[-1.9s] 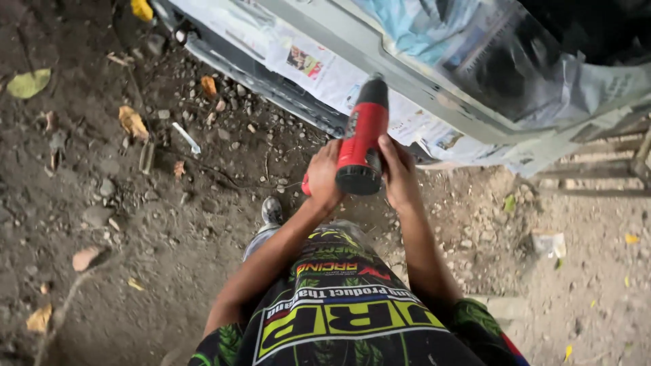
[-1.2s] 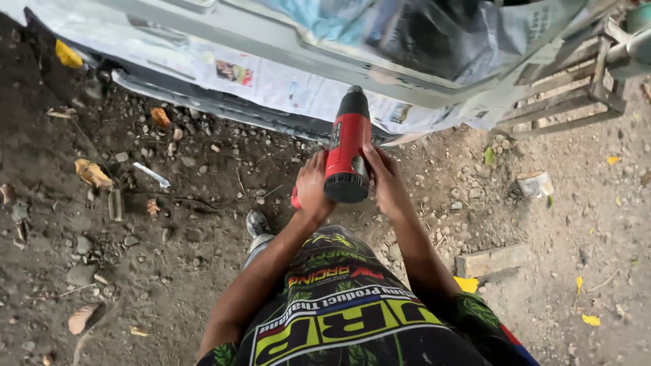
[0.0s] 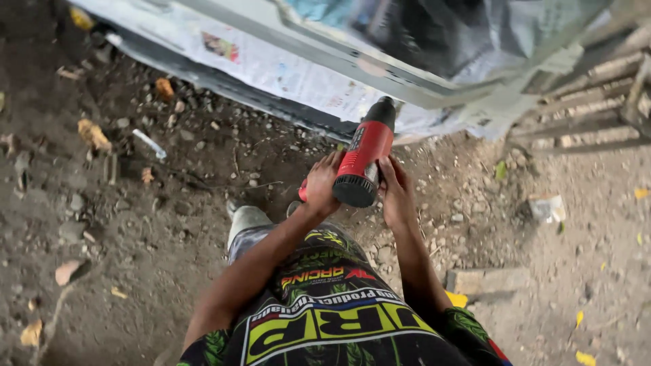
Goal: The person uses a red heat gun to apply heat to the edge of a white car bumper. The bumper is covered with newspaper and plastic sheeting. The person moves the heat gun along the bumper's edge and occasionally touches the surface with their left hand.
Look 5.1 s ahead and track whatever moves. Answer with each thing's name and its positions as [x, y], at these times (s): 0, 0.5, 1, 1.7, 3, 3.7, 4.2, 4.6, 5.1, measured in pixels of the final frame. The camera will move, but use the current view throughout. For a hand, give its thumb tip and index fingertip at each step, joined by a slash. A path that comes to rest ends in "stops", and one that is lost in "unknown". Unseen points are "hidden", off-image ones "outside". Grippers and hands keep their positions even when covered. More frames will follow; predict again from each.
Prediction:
red heat gun: [366, 153] [315, 139] [245, 116] [234, 101] [139, 84] [138, 83] [174, 87] [111, 90] [68, 81]
left hand: [348, 184]/[345, 156] [309, 167]/[302, 148] [246, 145]/[239, 130] [236, 134]/[230, 115] [150, 117]/[144, 95] [149, 114]/[143, 92] [179, 111]/[184, 99] [120, 118]/[120, 100] [84, 107]/[82, 89]
right hand: [387, 160]/[376, 153] [331, 146]/[328, 137] [252, 120]/[255, 112] [239, 104]/[243, 95] [133, 87]/[150, 77] [132, 85]/[148, 77] [168, 90]/[181, 86] [103, 91]/[119, 86] [51, 81]/[68, 79]

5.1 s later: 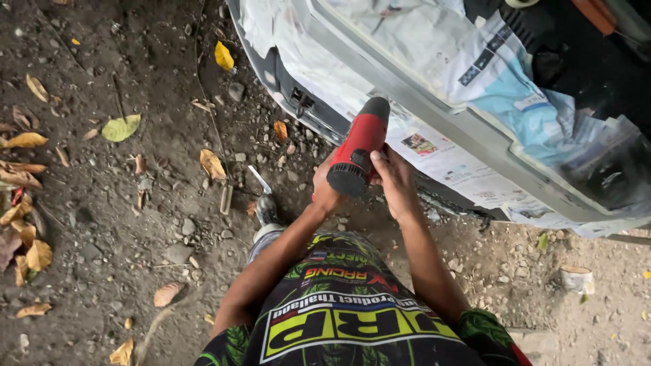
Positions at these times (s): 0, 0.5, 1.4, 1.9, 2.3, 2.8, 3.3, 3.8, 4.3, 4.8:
red heat gun: [361, 146] [348, 129] [337, 110] [313, 76] [311, 57] [302, 57] [299, 86] [292, 67] [309, 56] [322, 82]
left hand: [355, 167]/[351, 149] [349, 156]/[340, 130] [340, 144]/[336, 143] [329, 108]/[309, 98] [330, 92]/[308, 80] [317, 92]/[305, 83] [311, 118]/[308, 106] [308, 100]/[305, 88] [321, 94]/[304, 78] [331, 118]/[314, 106]
right hand: [376, 154]/[368, 147] [363, 137]/[358, 126] [369, 129]/[371, 112] [382, 139]/[385, 119] [392, 145]/[395, 128] [398, 144]/[401, 129] [392, 142]/[394, 126] [394, 145]/[395, 129] [394, 147]/[397, 132] [394, 153]/[396, 138]

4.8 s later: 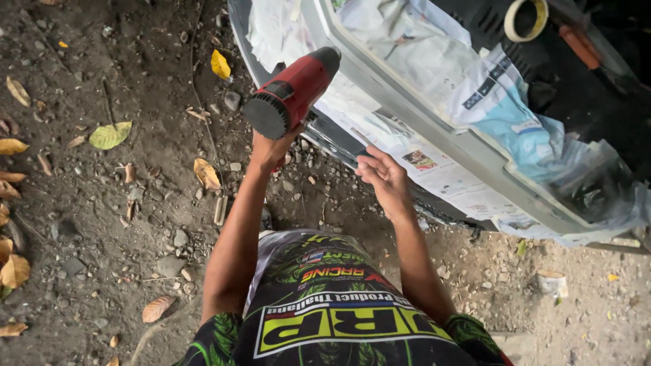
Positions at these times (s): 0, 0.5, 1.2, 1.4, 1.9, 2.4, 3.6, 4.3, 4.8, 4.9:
red heat gun: [293, 91] [313, 120] [346, 160] [351, 169] [345, 164] [322, 142] [247, 80] [248, 103] [304, 146] [317, 153]
left hand: [303, 128]/[286, 115] [315, 158]/[304, 153] [336, 195]/[328, 169] [338, 202]/[334, 175] [327, 198]/[328, 178] [308, 173]/[309, 158] [263, 117]/[240, 104] [259, 140]/[238, 129] [304, 183]/[292, 158] [316, 187]/[304, 163]
right hand: [364, 165]/[368, 149] [372, 185]/[376, 165] [379, 211]/[383, 193] [376, 214]/[381, 197] [366, 205]/[369, 189] [354, 190]/[358, 176] [339, 177]/[343, 161] [336, 176]/[340, 160] [354, 191]/[359, 174] [363, 197]/[367, 180]

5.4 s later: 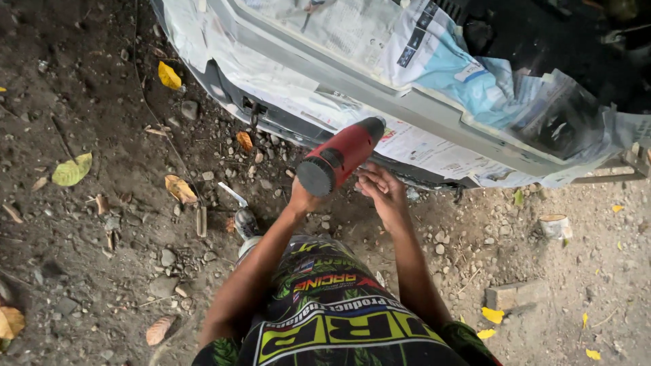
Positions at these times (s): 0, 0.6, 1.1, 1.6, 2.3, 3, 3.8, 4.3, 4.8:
red heat gun: [342, 155] [308, 136] [240, 106] [164, 71] [155, 79] [198, 101] [249, 121] [302, 137] [294, 128]
left hand: [331, 187]/[328, 170] [301, 171]/[298, 154] [252, 142]/[234, 123] [187, 108]/[170, 100] [180, 112]/[158, 103] [214, 135]/[202, 126] [258, 157]/[239, 135] [304, 168]/[292, 148] [295, 162]/[282, 141]
right hand: [365, 178]/[366, 164] [346, 161]/[347, 149] [299, 140]/[303, 126] [263, 129]/[268, 114] [258, 128]/[264, 113] [277, 141]/[284, 126] [294, 155]/[299, 138] [329, 159]/[330, 145] [337, 151]/[338, 138]

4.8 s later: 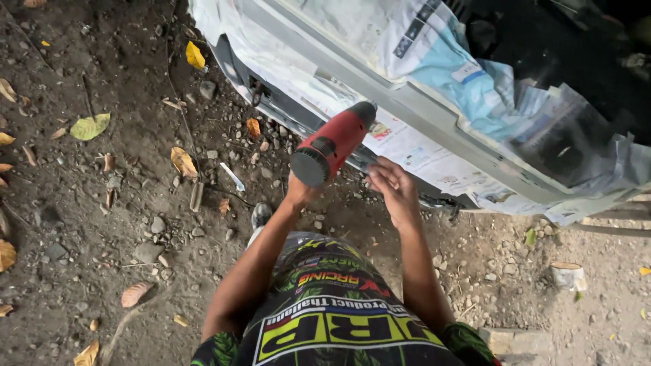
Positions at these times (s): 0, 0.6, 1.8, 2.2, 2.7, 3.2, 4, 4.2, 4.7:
red heat gun: [334, 143] [289, 120] [315, 141] [352, 161] [341, 155] [300, 133] [245, 102] [243, 97] [277, 117]
left hand: [329, 176]/[320, 154] [296, 155]/[282, 138] [318, 174]/[308, 160] [347, 189]/[340, 171] [339, 190]/[329, 167] [306, 168]/[293, 149] [258, 136]/[243, 130] [263, 134]/[254, 143] [285, 153]/[268, 135]
right hand: [376, 173]/[378, 160] [358, 164]/[362, 151] [368, 176]/[371, 162] [382, 183]/[385, 169] [380, 179]/[382, 166] [354, 166]/[356, 154] [349, 162]/[353, 149] [349, 163]/[353, 150] [355, 164]/[358, 152]

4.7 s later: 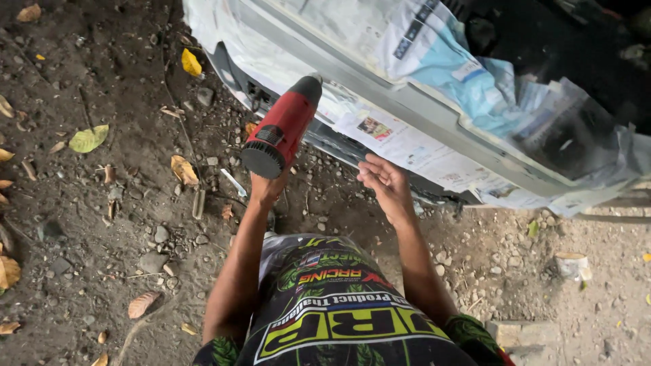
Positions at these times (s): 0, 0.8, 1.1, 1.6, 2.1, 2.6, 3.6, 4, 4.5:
red heat gun: [283, 126] [370, 154] [400, 170] [383, 164] [356, 159] [395, 174] [464, 211] [451, 205] [419, 188]
left hand: [293, 162]/[275, 145] [367, 187]/[357, 166] [392, 198]/[390, 183] [370, 190]/[373, 183] [364, 191]/[349, 175] [395, 207]/[381, 189] [449, 240]/[450, 227] [439, 231]/[439, 220] [411, 214]/[410, 201]
right hand: [366, 171]/[367, 158] [425, 197]/[423, 184] [445, 207]/[442, 195] [444, 203]/[442, 191] [436, 204]/[433, 189] [464, 211]/[461, 195] [514, 242]/[509, 227] [503, 244]/[502, 223] [463, 223]/[459, 203]

